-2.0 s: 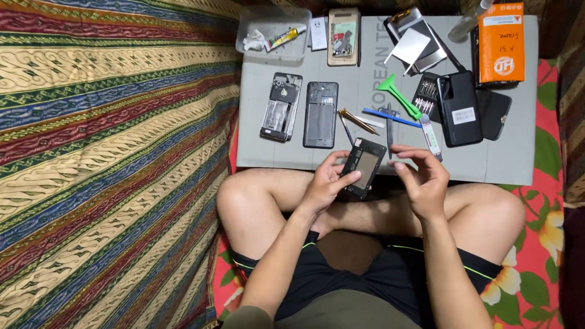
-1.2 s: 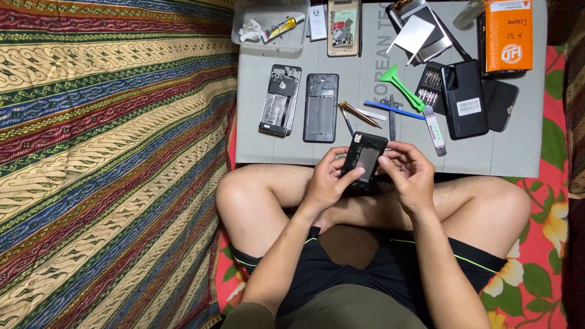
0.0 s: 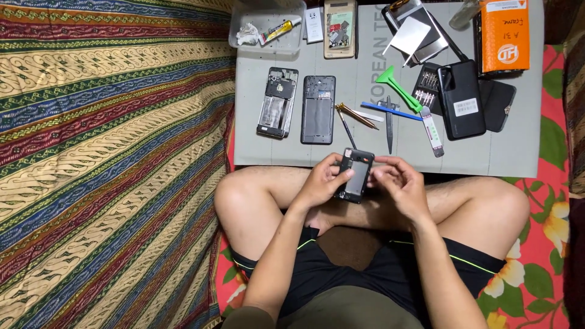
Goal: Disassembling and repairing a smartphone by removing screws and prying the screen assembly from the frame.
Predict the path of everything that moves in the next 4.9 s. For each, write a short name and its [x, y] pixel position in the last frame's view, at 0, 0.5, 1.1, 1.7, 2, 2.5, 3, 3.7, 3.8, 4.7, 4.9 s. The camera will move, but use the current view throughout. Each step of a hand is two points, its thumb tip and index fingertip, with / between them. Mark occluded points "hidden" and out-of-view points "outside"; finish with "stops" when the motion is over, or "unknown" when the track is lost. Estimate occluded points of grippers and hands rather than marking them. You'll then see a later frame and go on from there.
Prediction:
small black phone with exposed battery bay: [354, 175] [346, 168] [348, 185] [358, 218] [355, 223] [353, 222] [354, 222] [357, 216] [357, 216] [364, 231] [364, 234]
gold precision screwdriver: [358, 116] [355, 113] [406, 153] [427, 188] [425, 190] [419, 189] [419, 188] [434, 200] [427, 207] [431, 230] [434, 231]
small metal screwdriver bit: hidden hidden hidden [389, 217] [387, 220] [384, 219] [385, 217] [381, 216] [374, 217] [376, 228] [378, 235]
left hand: [353, 173]/[351, 165] [346, 168]/[341, 156] [355, 185]/[343, 170] [360, 220]/[350, 196] [359, 227]/[346, 204] [357, 227]/[344, 206] [357, 225]/[344, 207] [361, 219]/[347, 204] [362, 218]/[347, 203] [367, 235]/[351, 218] [368, 239]/[354, 221]
right hand: [378, 172]/[377, 158] [362, 121]/[362, 114] [403, 163]/[398, 152] [422, 201]/[420, 185] [420, 204]/[416, 188] [416, 204]/[413, 187] [415, 202]/[413, 187] [422, 215]/[433, 195] [414, 221]/[429, 202] [411, 241]/[439, 227] [417, 244]/[441, 226]

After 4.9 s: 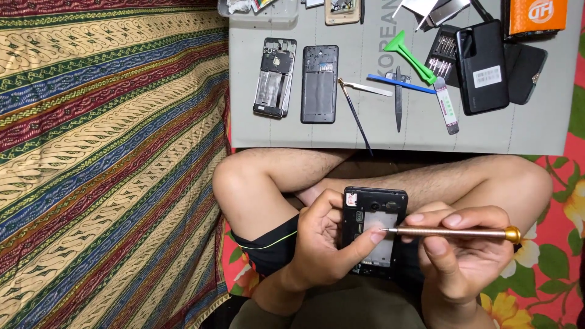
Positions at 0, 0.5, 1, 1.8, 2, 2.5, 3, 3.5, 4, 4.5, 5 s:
small black phone with exposed battery bay: [372, 229] [370, 225] [369, 217] [368, 186] [367, 184] [371, 185] [359, 162] [370, 113] [377, 104] stops
gold precision screwdriver: [453, 233] [445, 215] [437, 202] [446, 189] [445, 188] [449, 187] [466, 173] [474, 172] [474, 173] [471, 170] [418, 158]
small metal screwdriver bit: [388, 229] [385, 217] [380, 205] [394, 200] [393, 197] [396, 195] [411, 176] [429, 176] [432, 177] [428, 173] [383, 157]
left hand: [377, 235]/[361, 215] [373, 227]/[360, 204] [372, 218]/[360, 196] [347, 184]/[353, 168] [346, 182]/[351, 166] [350, 184]/[354, 165] [345, 163]/[346, 149] [369, 118]/[354, 101] [379, 109]/[358, 89] [380, 106]/[351, 101] [402, 164]/[407, 155]
right hand: [431, 242]/[459, 222] [431, 226]/[448, 207] [424, 212]/[439, 194] [436, 197]/[448, 181] [434, 196]/[447, 180] [437, 196]/[451, 180] [456, 181]/[469, 167] [464, 177]/[472, 166] [468, 178]/[474, 167] [464, 174]/[470, 165] [408, 162]/[415, 155]

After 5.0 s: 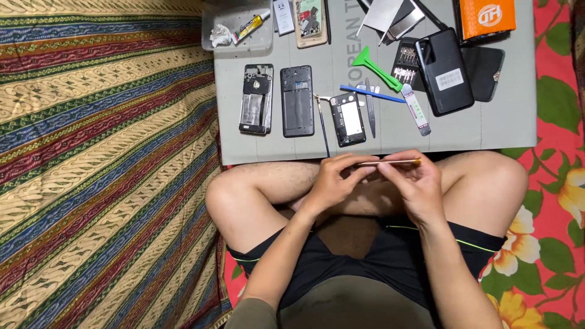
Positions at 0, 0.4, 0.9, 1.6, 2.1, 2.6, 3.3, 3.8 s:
gold precision screwdriver: [390, 162] [359, 158] [351, 166] [352, 167] [359, 163] [380, 147] [385, 143] [387, 147]
black phone with white sticker: [444, 72] [444, 72] [433, 72] [499, 72] [487, 82] [481, 86] stops
small metal screwdriver bit: [358, 164] [329, 160] hidden hidden hidden hidden [373, 131] [354, 136]
left hand: [374, 169]/[377, 159] [343, 161]/[345, 152] [331, 158]/[342, 158] [331, 158]/[342, 159] [337, 153]/[348, 154] [363, 135]/[369, 137] [374, 136]/[378, 125] [346, 121]/[352, 116]
right hand: [383, 166]/[390, 159] [374, 159]/[368, 141] [425, 100]/[454, 76] [472, 93]/[505, 93] [461, 103]/[493, 98] [404, 135]/[393, 136] [392, 142]/[383, 146] [390, 144]/[383, 149]

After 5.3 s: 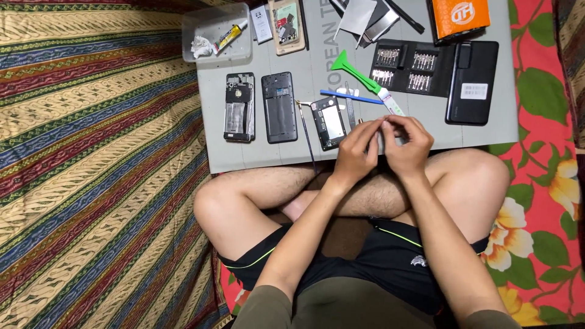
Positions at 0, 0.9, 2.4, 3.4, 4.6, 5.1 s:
small metal screwdriver bit: [384, 122] [398, 113] [381, 67] hidden hidden hidden
left hand: [377, 129]/[384, 119] [369, 120]/[379, 104] [380, 91]/[382, 81] stops
right hand: [386, 121]/[386, 118] [400, 119]/[402, 114] [385, 70]/[385, 66] [390, 66]/[388, 64] stops

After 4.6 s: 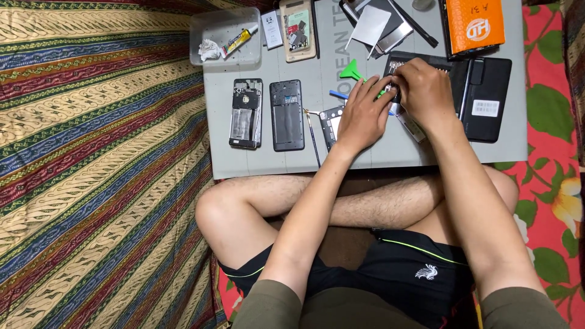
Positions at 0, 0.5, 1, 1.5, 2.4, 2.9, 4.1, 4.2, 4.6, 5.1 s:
right hand: [399, 77]/[398, 75] [403, 77]/[400, 73] [408, 74]/[407, 71] [406, 73]/[405, 71] [405, 74]/[406, 75] [399, 76]/[400, 76] [395, 91]/[397, 90] [393, 94]/[395, 92] [397, 100]/[394, 99] [452, 83]/[452, 78]

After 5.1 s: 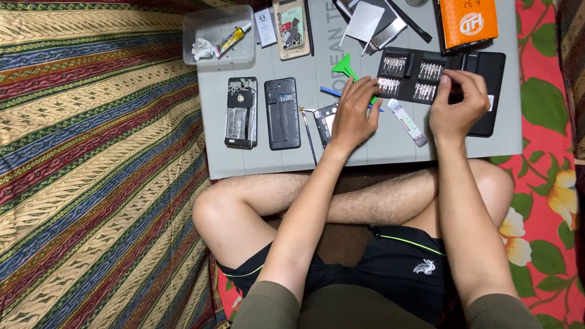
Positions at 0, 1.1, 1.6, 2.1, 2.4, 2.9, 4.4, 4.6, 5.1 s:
right hand: [446, 80]/[446, 74] [448, 93]/[457, 66] [440, 91]/[448, 66] [406, 104]/[438, 66] [417, 99]/[440, 66] [430, 109]/[445, 73] [439, 81]/[438, 78] [440, 81]/[439, 76] [430, 86]/[435, 83]

